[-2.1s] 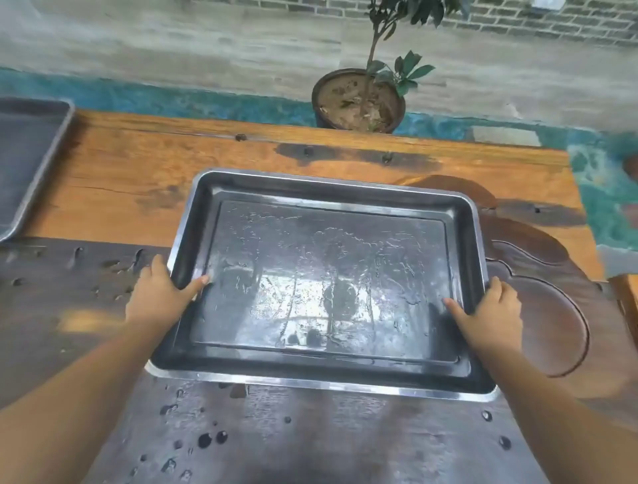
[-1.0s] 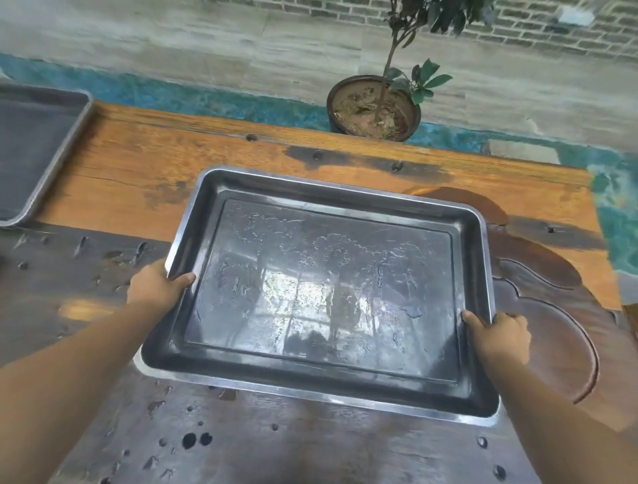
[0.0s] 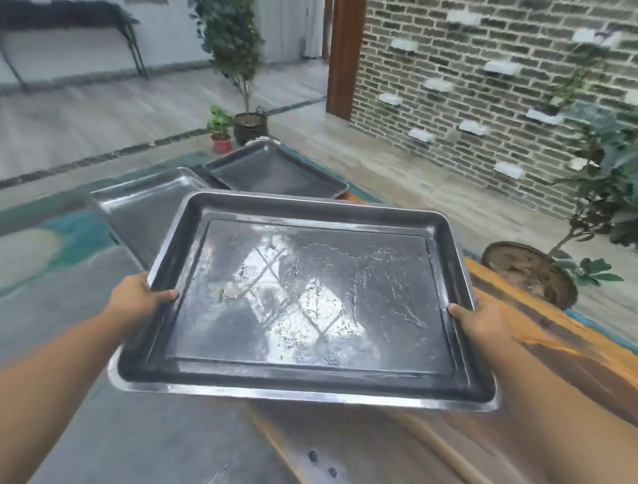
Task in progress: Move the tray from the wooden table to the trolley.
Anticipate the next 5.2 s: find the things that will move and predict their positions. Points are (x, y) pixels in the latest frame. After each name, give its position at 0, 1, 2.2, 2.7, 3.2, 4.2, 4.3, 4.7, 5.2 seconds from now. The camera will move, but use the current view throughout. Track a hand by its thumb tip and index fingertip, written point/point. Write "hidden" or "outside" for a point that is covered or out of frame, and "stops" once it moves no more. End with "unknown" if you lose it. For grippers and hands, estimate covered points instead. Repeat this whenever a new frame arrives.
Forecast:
dark wet steel tray: (313, 293) outside outside outside outside hidden hidden hidden hidden
left hand: (177, 294)/(166, 291) outside outside unknown
right hand: (448, 307)/(460, 311) (23, 216)/(40, 217) outside outside outside outside outside outside outside

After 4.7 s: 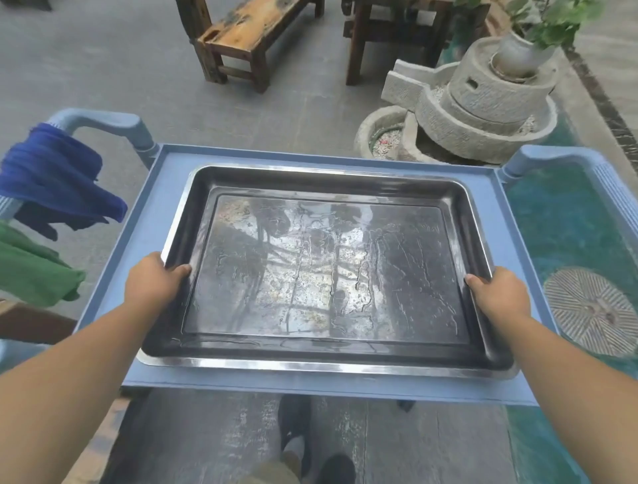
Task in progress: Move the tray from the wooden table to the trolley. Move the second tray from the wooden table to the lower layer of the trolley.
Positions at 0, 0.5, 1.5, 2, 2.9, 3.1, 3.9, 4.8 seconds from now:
dark wet steel tray: (326, 266) (332, 311) (325, 376) hidden hidden hidden hidden hidden
left hand: (187, 264)/(166, 275) (183, 279)/(161, 289) (179, 297)/(150, 299) (242, 271)/(222, 244) outside outside unknown
right hand: (468, 276)/(487, 284) (472, 290)/(492, 296) (475, 310)/(503, 316) (485, 299)/(518, 284) outside outside unknown

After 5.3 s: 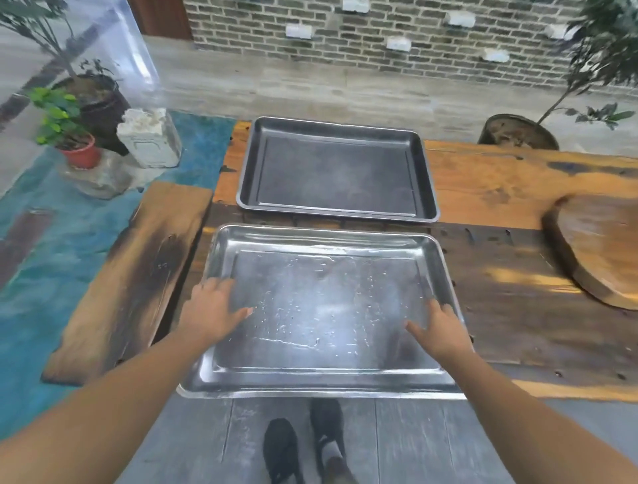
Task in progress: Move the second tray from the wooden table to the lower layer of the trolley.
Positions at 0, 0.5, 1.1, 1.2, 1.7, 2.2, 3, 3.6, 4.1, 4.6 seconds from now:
shiny silver steel tray: (325, 309) (325, 309) (326, 310) (328, 309) (314, 302) (246, 266) outside hidden hidden hidden
left hand: (252, 307)/(232, 278) (243, 303)/(205, 267) (218, 310)/(195, 300) (217, 311)/(198, 301) (183, 307)/(167, 294) (48, 312)/(28, 310) unknown
right hand: (403, 320)/(426, 301) (428, 320)/(461, 292) (438, 313)/(454, 316) (438, 314)/(455, 320) (436, 293)/(448, 293) (390, 223)/(409, 222) (128, 289)/(150, 271) outside unknown

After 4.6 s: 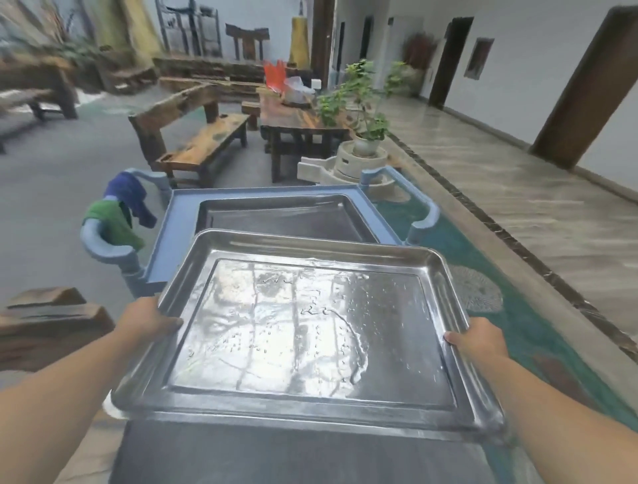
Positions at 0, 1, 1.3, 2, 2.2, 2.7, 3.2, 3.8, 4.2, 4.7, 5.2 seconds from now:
shiny silver steel tray: (312, 331) (355, 356) (323, 325) (292, 288) (293, 301) (290, 308) (289, 302) (294, 312) (293, 310) (288, 306) (286, 305)
left hand: (180, 322)/(167, 316) (198, 406)/(182, 399) (202, 394)/(182, 398) (219, 328)/(207, 330) (221, 318)/(213, 319) (221, 315)/(209, 312) (222, 308)/(210, 305) (248, 321)/(232, 309) (250, 323)/(236, 309) (253, 322)/(237, 308) (255, 324)/(239, 309)
right hand: (448, 336)/(464, 343) (438, 360)/(453, 363) (416, 353)/(430, 356) (361, 308)/(371, 309) (353, 300)/(363, 298) (346, 293)/(356, 290) (344, 289)/(354, 285) (333, 308)/(348, 298) (332, 304)/(344, 292) (330, 294)/(338, 286) (329, 290)/(333, 283)

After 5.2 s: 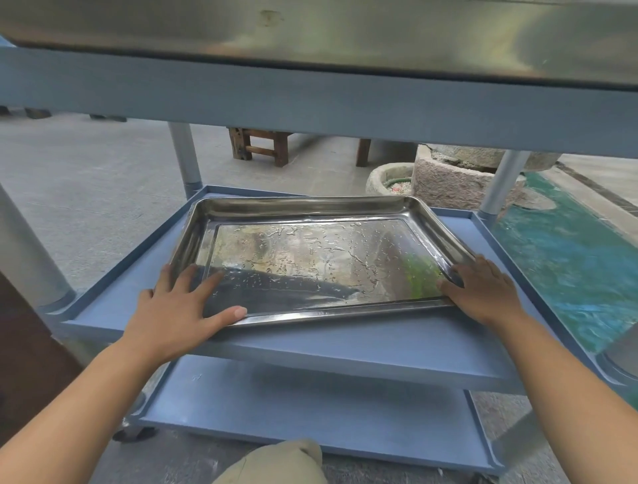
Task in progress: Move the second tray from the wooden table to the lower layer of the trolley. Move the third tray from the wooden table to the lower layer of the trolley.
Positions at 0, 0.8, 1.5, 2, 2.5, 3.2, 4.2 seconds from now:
shiny silver steel tray: (319, 259) (309, 256) outside outside outside hidden hidden
left hand: (239, 308)/(222, 268) (241, 307)/(222, 271) (238, 293)/(219, 270) (303, 1)/(288, 99) unknown
right hand: (439, 282)/(449, 272) (441, 275)/(448, 262) (455, 306)/(464, 296) unknown

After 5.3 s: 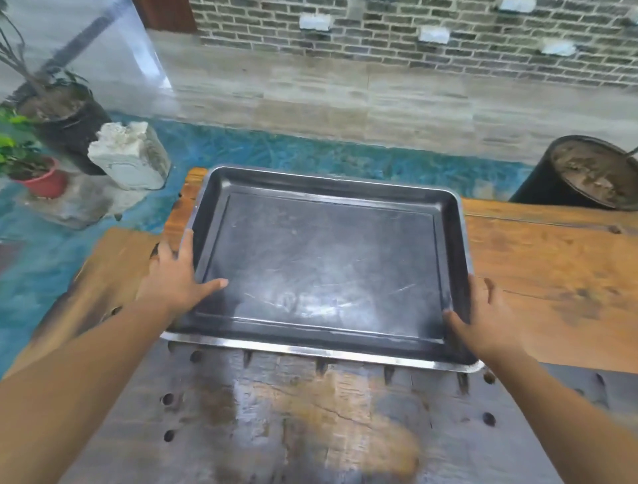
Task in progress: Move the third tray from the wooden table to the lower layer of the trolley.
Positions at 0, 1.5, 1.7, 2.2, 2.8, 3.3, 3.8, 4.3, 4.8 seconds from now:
dark matte metal tray: (325, 263) (285, 306) (244, 345) (246, 381) outside hidden hidden hidden hidden
left hand: (227, 282)/(186, 231) (91, 356)/(2, 257) outside outside unknown
right hand: (446, 313)/(472, 279) (492, 373)/(563, 322) (506, 428)/(594, 369) (636, 466)/outside (491, 404)/(546, 287) outside unknown

